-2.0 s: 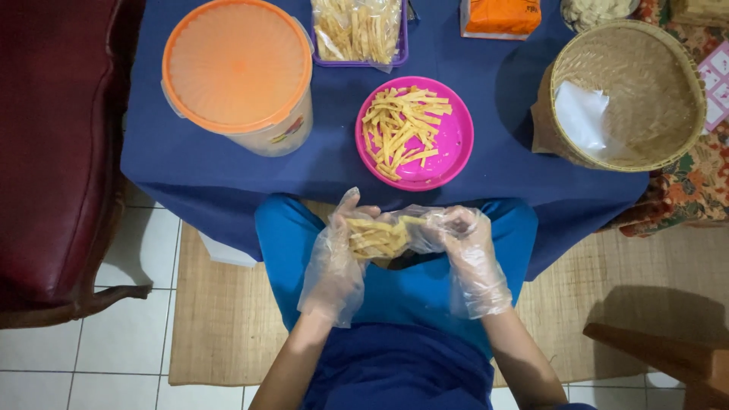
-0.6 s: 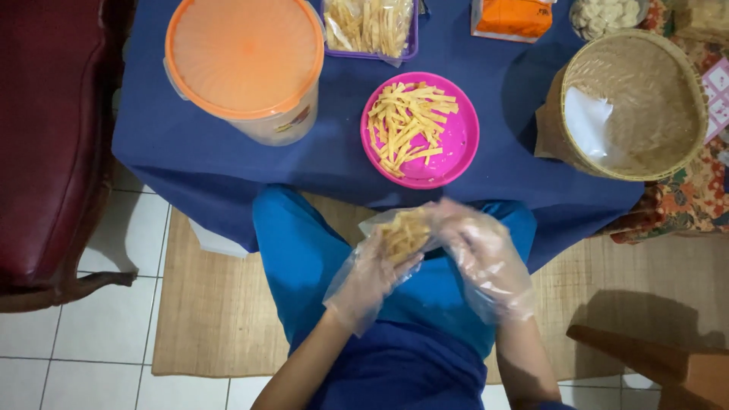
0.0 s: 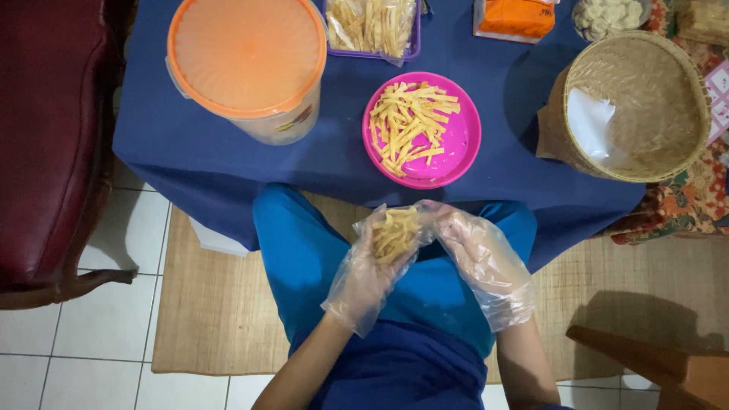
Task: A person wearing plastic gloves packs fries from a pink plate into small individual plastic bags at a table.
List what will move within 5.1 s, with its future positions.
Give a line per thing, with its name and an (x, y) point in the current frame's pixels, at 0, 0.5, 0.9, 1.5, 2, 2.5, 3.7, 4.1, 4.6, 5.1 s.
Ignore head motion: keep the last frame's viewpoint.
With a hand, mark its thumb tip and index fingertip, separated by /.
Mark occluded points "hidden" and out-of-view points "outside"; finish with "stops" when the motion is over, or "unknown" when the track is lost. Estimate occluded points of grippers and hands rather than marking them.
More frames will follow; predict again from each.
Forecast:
small clear plastic bag of fries: (400, 231) (399, 231) (401, 235) (394, 229) (392, 234) (398, 233) (388, 233) (373, 229) (352, 228) (379, 207)
long yellow fry: (426, 153) (426, 153) (426, 153) (426, 153) (426, 153) (426, 153) (426, 153) (426, 153) (425, 154) (494, 154)
left hand: (371, 218)/(387, 212) (374, 219)/(383, 215) (402, 250)/(388, 213) (382, 228)/(373, 200) (377, 241)/(371, 200) (350, 221)/(363, 196) (365, 229)/(359, 210) (348, 235)/(342, 209) (329, 240)/(323, 213) (363, 221)/(345, 178)
right hand: (425, 229)/(423, 219) (430, 233)/(422, 238) (442, 239)/(427, 221) (424, 234)/(421, 233) (417, 239)/(417, 238) (447, 236)/(447, 242) (425, 246)/(434, 248) (454, 172)/(464, 164) (438, 156)/(438, 157) (508, 162)/(524, 152)

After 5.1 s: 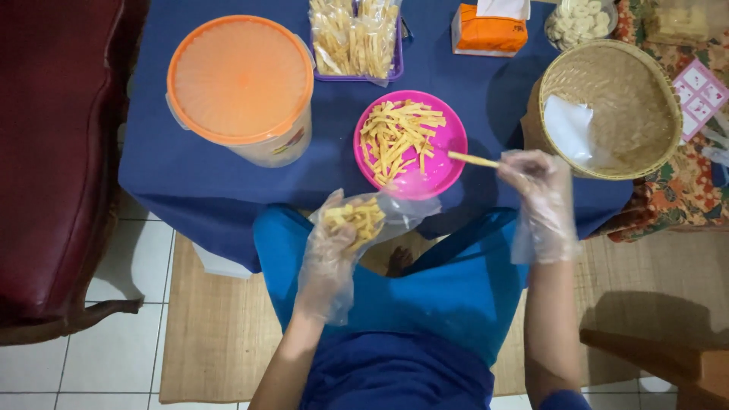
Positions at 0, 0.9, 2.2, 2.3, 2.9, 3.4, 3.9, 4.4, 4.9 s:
small clear plastic bag of fries: (370, 218) (412, 227) (405, 229) (405, 228) (395, 230) (389, 236) (385, 249) (379, 251) (375, 250)
long yellow fry: (475, 161) (443, 212) (422, 215) (418, 214) (396, 214) hidden hidden hidden hidden
left hand: (356, 232)/(336, 192) (394, 233)/(379, 190) (403, 234)/(401, 201) (403, 234)/(401, 203) (390, 235)/(387, 202) (383, 244)/(377, 206) (371, 253)/(368, 246) (361, 275)/(354, 261) (360, 272)/(355, 261)
right hand: (490, 167)/(504, 157) (458, 220)/(470, 214) (431, 220)/(445, 218) (434, 219)/(439, 214) (437, 250)/(427, 215) (417, 243)/(420, 241) (426, 232)/(434, 235) (429, 159)/(433, 158) (429, 154)/(435, 154)

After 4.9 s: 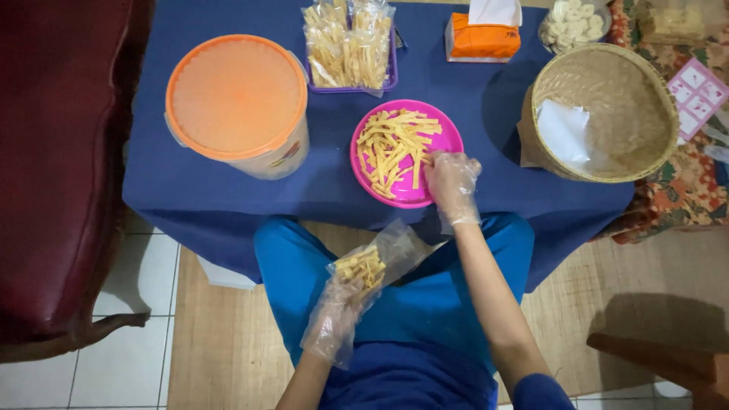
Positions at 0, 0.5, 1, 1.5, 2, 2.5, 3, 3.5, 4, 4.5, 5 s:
small clear plastic bag of fries: (375, 261) (363, 257) (371, 238) (387, 240) (388, 240) (386, 244) (382, 248) (375, 248) (367, 247) stops
long pale yellow fry: (425, 157) (439, 159) (444, 206) (418, 221) (415, 222) (414, 226) (395, 231) (388, 230) (376, 228) hidden hidden
left hand: (360, 283)/(356, 272) (349, 272)/(351, 262) (363, 249)/(349, 227) (374, 244)/(370, 215) (373, 246)/(370, 215) (372, 254)/(366, 216) (373, 258)/(368, 222) (366, 256)/(362, 219) (365, 253)/(358, 219) (359, 249)/(355, 219) (357, 250)/(353, 223)
right hand: (426, 163)/(432, 164) (443, 157)/(445, 155) (464, 192)/(479, 186) (435, 217)/(447, 218) (429, 220)/(441, 219) (429, 220)/(443, 220) (401, 234)/(409, 225) (411, 251)/(413, 232) (401, 249)/(402, 242) (400, 249)/(402, 251) (401, 255)/(400, 253)

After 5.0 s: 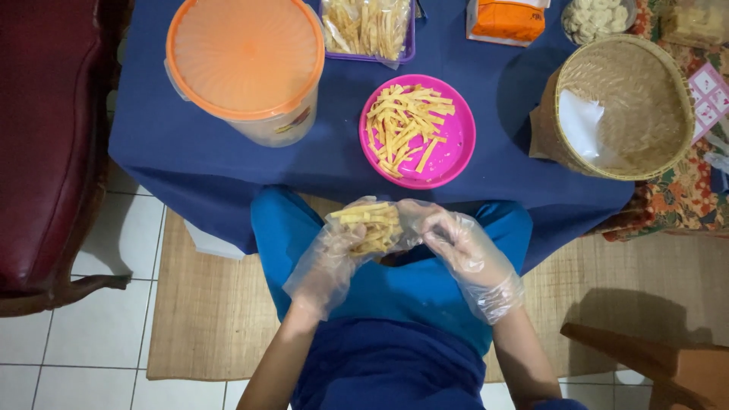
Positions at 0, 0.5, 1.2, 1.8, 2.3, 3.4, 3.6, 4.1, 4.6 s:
small clear plastic bag of fries: (378, 225) (385, 212) (324, 214) (320, 212) (375, 201) (385, 205) stops
long thin golden fry: hidden hidden (436, 137) (447, 135) (489, 171) (421, 203) (417, 203) (416, 210) (414, 216)
left hand: (372, 226)/(367, 197) (339, 204)/(360, 197) (307, 232)/(305, 223) (302, 226)/(302, 216) (351, 221)/(344, 185) (381, 235)/(363, 184) (380, 231)/(362, 182) (375, 225)/(360, 181) (374, 228)/(358, 184)
right hand: (418, 235)/(417, 233) (436, 204)/(442, 201) (442, 145)/(448, 141) (462, 137)/(463, 136) (521, 170)/(531, 171) (440, 215)/(431, 198) (430, 212)/(437, 193) (426, 221)/(430, 198) (437, 213)/(433, 209)

